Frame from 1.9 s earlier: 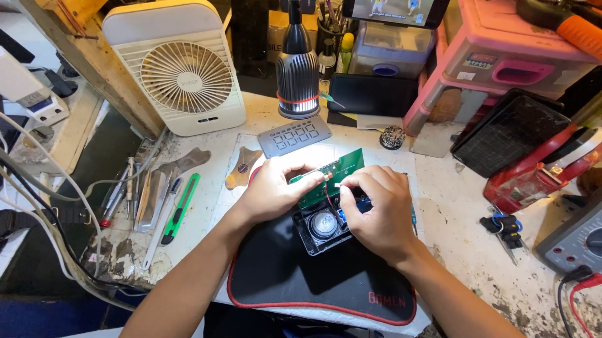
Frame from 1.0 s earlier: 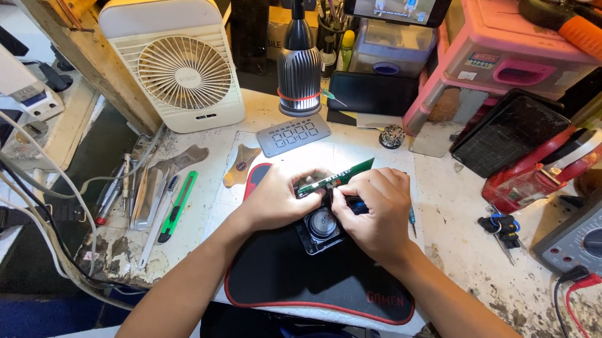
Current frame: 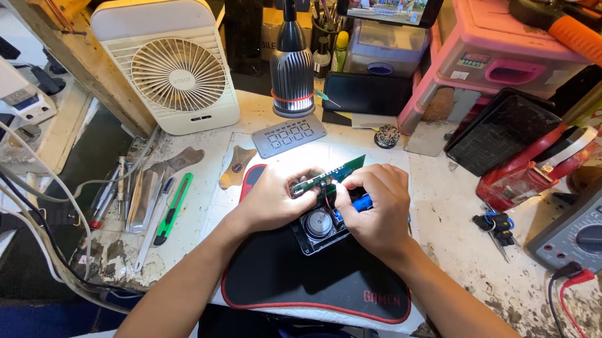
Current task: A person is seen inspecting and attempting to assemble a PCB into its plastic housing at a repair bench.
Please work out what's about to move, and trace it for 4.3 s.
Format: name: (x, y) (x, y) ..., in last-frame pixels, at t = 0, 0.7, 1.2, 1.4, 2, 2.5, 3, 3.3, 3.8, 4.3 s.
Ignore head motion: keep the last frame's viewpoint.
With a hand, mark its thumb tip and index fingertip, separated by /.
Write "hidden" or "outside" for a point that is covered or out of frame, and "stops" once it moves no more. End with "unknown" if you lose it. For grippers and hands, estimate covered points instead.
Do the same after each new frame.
green circuit board: (328, 177) (329, 179) (330, 179) (325, 179) (322, 188) stops
battery wire with white plug: (335, 185) (334, 183) (339, 179) (334, 184) (348, 178) (341, 180) (347, 182) (346, 186) (344, 193) (343, 201)
left hand: (314, 194)/(326, 184) (315, 194)/(326, 184) (315, 194)/(324, 187) (311, 184)/(321, 176) (311, 186)/(316, 171) (307, 183)/(315, 177) (311, 186)/(311, 190) (310, 183)/(312, 190) (304, 187)/(320, 174) (304, 186)/(321, 174)
right hand: (339, 182)/(345, 188) (337, 182)/(344, 189) (342, 177)/(349, 188) (338, 183)/(341, 189) (355, 178)/(348, 172) (346, 179)/(339, 177) (351, 182)/(341, 172) (351, 181)/(341, 172) (351, 179)/(344, 174) (345, 199)/(345, 195)

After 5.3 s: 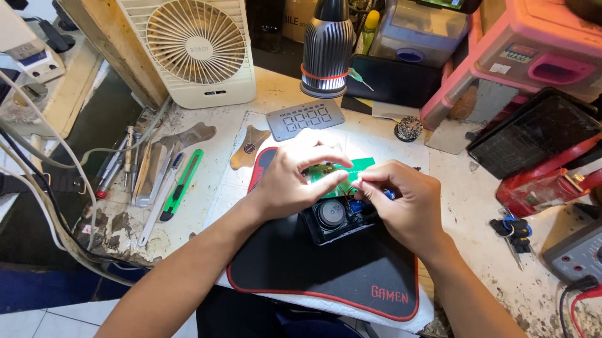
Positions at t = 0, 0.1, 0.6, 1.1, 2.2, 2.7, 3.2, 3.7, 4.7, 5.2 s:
battery wire with white plug: (356, 185) (355, 184) (350, 189) (347, 195) (360, 185) (363, 194) (371, 195) (368, 195) (354, 168) (364, 178)
left hand: (340, 176)/(348, 170) (348, 179)/(355, 177) (348, 186)/(346, 187) (288, 129)/(293, 142) (327, 155)/(332, 148) (323, 158)/(328, 153) (327, 157)/(334, 151) (331, 157)/(337, 154) stops
right hand: (356, 178)/(359, 177) (355, 179)/(360, 180) (351, 182)/(355, 188) (351, 184)/(354, 190) (364, 178)/(361, 178) (367, 181)/(362, 187) (369, 195)/(359, 198) (366, 196)/(357, 197) (370, 175)/(358, 171) (369, 176)/(358, 162)

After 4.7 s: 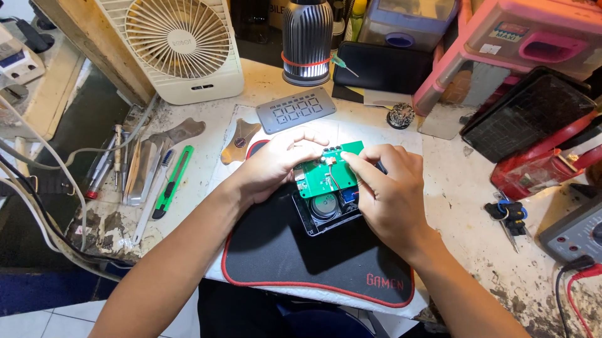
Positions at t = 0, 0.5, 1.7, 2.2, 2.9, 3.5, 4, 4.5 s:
green circuit board: (329, 169) (328, 169) (338, 171) (342, 168) (345, 169) (344, 170) (339, 173) (336, 169)
battery wire with white plug: (343, 158) (354, 167) (332, 166) (333, 165) (334, 167) (335, 167) (335, 171) (342, 172)
left hand: (323, 150)/(330, 145) (322, 150)/(329, 145) (331, 168)/(335, 161) (334, 169)/(337, 159) (335, 168)/(332, 165) (334, 169)/(331, 165) (328, 168)/(334, 153) (339, 173)/(345, 165)
right hand: (360, 164)/(348, 160) (359, 165)/(347, 151) (343, 165)/(341, 159) (342, 164)/(339, 163) (342, 166)/(340, 162) (343, 165)/(340, 161) (345, 168)/(345, 163) (352, 166)/(353, 170)

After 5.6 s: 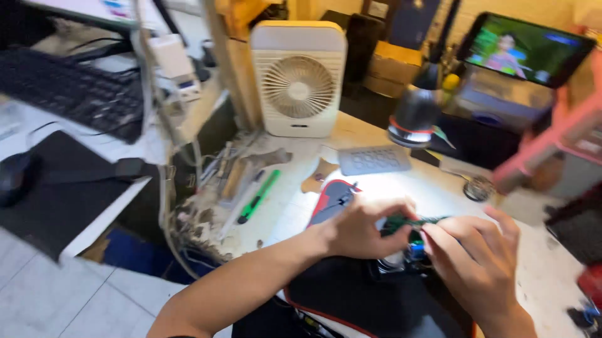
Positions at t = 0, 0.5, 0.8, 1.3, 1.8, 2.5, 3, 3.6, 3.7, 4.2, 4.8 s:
green circuit board: (410, 225) (378, 230) (377, 224) (381, 217) (386, 216) (387, 216) (386, 216) (384, 215) (385, 218) (382, 211) (282, 179)
battery wire with white plug: hidden (391, 231) (392, 226) (393, 219) (399, 215) (399, 217) (399, 216) (398, 214) (400, 219) (395, 211) (292, 182)
black computer mouse: (15, 177) (15, 177) (15, 177) outside outside outside outside outside stops
left hand: (408, 229)/(414, 221) (377, 234)/(388, 198) (217, 202)/(207, 186) outside outside outside outside (233, 219)/(238, 196) (331, 272)/(340, 249) (385, 194)/(390, 185) (283, 191)/(293, 167)
right hand: (428, 230)/(429, 232) (395, 227)/(403, 230) (398, 227)/(400, 222) (400, 218)/(404, 215) (405, 217)/(407, 210) (404, 217)/(409, 212) (404, 214)/(408, 212) (403, 215)/(406, 209) (408, 218)/(408, 213) (402, 206)/(407, 209) (300, 176)/(304, 175)

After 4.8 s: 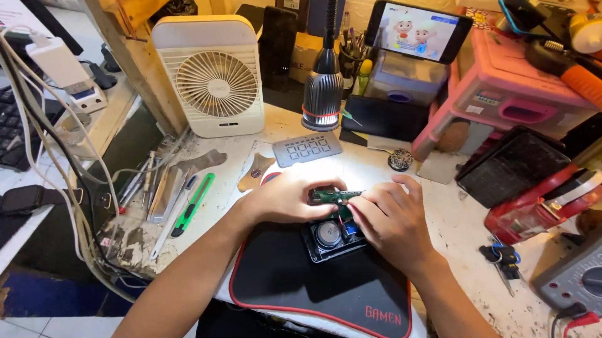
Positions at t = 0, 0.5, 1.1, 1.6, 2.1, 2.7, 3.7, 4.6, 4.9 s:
green circuit board: (335, 199) (421, 249) (430, 256) (427, 259) (425, 254) (433, 257) (434, 251) stops
battery wire with white plug: (342, 204) (427, 257) (434, 260) (434, 261) (435, 258) (441, 261) (466, 287) (454, 260) (456, 261)
left hand: (334, 209)/(346, 191) (418, 259)/(437, 236) (425, 259)/(433, 258) (426, 264)/(433, 259) (428, 265)/(434, 257) (435, 264)/(441, 259) (431, 244)/(443, 231) (429, 245)/(440, 229) (428, 244)/(438, 229)
right hand: (351, 201)/(354, 201) (431, 257)/(436, 253) (439, 263)/(442, 256) (439, 261)/(441, 258) (440, 263)/(441, 257) (449, 259)/(450, 261) (474, 274)/(468, 279) (452, 265)/(450, 246) (463, 266)/(471, 242)

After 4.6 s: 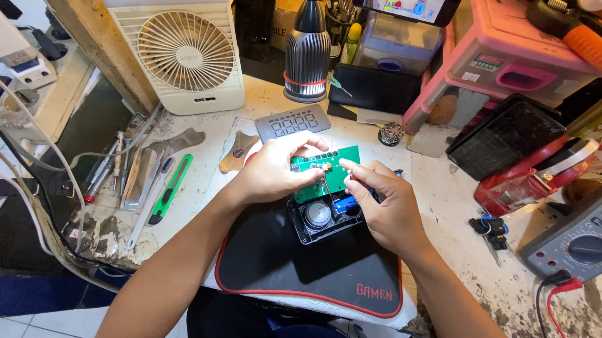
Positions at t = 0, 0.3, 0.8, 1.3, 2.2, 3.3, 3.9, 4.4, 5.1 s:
green circuit board: (326, 173) (326, 173) (328, 175) (335, 179) (338, 177) stops
battery wire with white plug: (349, 177) (350, 177) (342, 182) (338, 186) (339, 183) stops
left hand: (321, 171)/(329, 148) (321, 171)/(327, 149) (323, 174)/(331, 157) (328, 185)/(330, 167) (332, 188)/(339, 169) (335, 188)/(350, 162) (333, 184)/(345, 163) stops
right hand: (349, 181)/(341, 163) (358, 178)/(358, 151) (343, 185)/(345, 183) (341, 188)/(343, 190) (342, 184)/(345, 187) (343, 183)/(349, 190) (344, 182)/(348, 187) (342, 181)/(348, 180) (342, 185)/(375, 143)

